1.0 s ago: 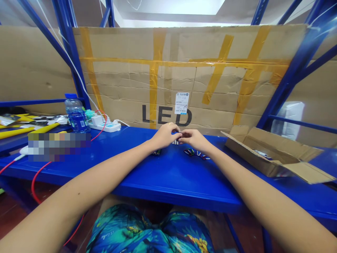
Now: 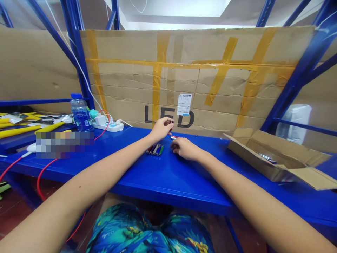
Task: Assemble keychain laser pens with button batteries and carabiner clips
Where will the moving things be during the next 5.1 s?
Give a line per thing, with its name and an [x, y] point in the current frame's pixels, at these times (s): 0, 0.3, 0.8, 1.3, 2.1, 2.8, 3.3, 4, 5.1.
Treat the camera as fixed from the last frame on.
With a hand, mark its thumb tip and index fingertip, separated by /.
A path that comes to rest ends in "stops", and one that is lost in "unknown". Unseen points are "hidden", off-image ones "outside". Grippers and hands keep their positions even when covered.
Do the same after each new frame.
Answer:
red laser pen: [170, 126] [172, 126] [179, 131] [180, 133] [181, 131] [179, 131] [179, 132] [185, 137] [181, 131]
small carabiner clip: hidden [176, 146] [185, 130] [184, 135] [185, 132] [184, 131] [184, 131] [189, 139] [187, 132]
left hand: [174, 125]/[175, 123] [176, 127]/[177, 128] [181, 135]/[183, 135] [182, 136]/[182, 134] [182, 135]/[180, 135] [182, 134]/[184, 134] [182, 135]/[181, 136] [186, 138]/[185, 139] [183, 133]/[183, 132]
right hand: [177, 151]/[171, 150] [178, 150]/[174, 151] [184, 131]/[185, 130] [181, 135]/[185, 138] [188, 136]/[185, 141] [188, 134]/[182, 134] [188, 134]/[185, 136] [187, 139]/[192, 147] [187, 130]/[185, 134]

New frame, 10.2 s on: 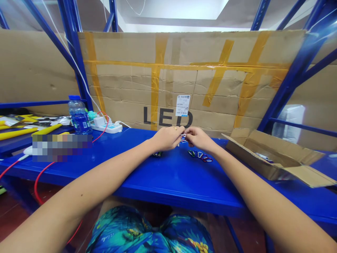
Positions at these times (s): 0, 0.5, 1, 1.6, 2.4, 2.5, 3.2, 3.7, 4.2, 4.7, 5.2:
red laser pen: [182, 134] [181, 130] [178, 132] [182, 133] [182, 133] [181, 132] [181, 132] [182, 132] [182, 132] [179, 132] [180, 127]
left hand: [180, 136]/[181, 135] [179, 133]/[179, 133] [179, 134]/[180, 133] [160, 108]/[174, 121] [163, 110]/[176, 123] [163, 110]/[176, 123] [163, 110]/[176, 124] [163, 111]/[177, 124] [163, 110]/[177, 124] [172, 114]/[182, 128] [176, 126]/[178, 126]

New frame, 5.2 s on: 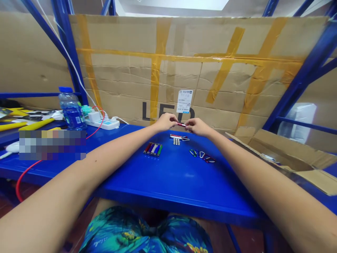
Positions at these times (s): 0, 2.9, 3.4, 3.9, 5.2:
red laser pen: [181, 124] [176, 136] stops
green laser pen: [160, 150] [160, 150] [160, 150] [159, 150] [176, 144]
right hand: [184, 128]/[184, 129] [199, 137]/[191, 136] [180, 143]/[172, 144] [159, 152]/[158, 154] [179, 150]/[179, 150]

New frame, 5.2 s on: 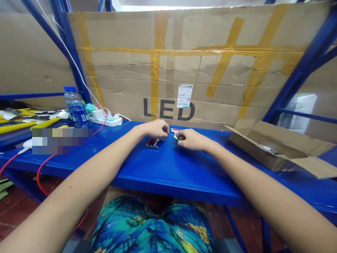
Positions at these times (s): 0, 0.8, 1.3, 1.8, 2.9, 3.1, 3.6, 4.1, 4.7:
green laser pen: [177, 138] [187, 131] stops
laser pen end cap: [167, 134] hidden hidden [173, 144] stops
left hand: [165, 135]/[168, 135] [176, 135]/[178, 139] [174, 138]/[178, 142] [169, 139]/[171, 141] [181, 130]/[182, 130] [180, 131]/[183, 131] [180, 130]/[182, 131] [172, 138]/[175, 141] [178, 132]/[177, 132]
right hand: [181, 143]/[180, 142] [190, 132]/[191, 132] [188, 135]/[193, 137] [182, 132]/[184, 136] [181, 134]/[180, 138] [181, 134]/[181, 137] [180, 135]/[178, 136] [184, 136]/[178, 135] [182, 135]/[180, 138]

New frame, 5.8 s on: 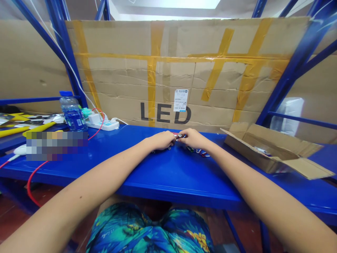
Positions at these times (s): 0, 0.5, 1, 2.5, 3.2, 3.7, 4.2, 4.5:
green laser pen: [182, 136] [181, 136] [178, 133] [176, 130] [178, 127] [178, 129] [174, 127] [174, 128]
laser pen end cap: [170, 148] [170, 148] [170, 148] [179, 130] [181, 126] stops
button battery: [173, 143] [177, 133] hidden hidden hidden hidden hidden hidden
left hand: [170, 143]/[171, 147] [177, 133]/[179, 134] [177, 134]/[177, 133] [176, 133]/[176, 131] [177, 132]/[176, 132] [178, 132]/[178, 133] stops
right hand: [179, 140]/[178, 142] [177, 140]/[177, 141] [174, 141]/[175, 141] [176, 130]/[179, 134] [183, 129]/[178, 133] [183, 129]/[182, 133] [182, 127]/[177, 129] [183, 127]/[180, 132]

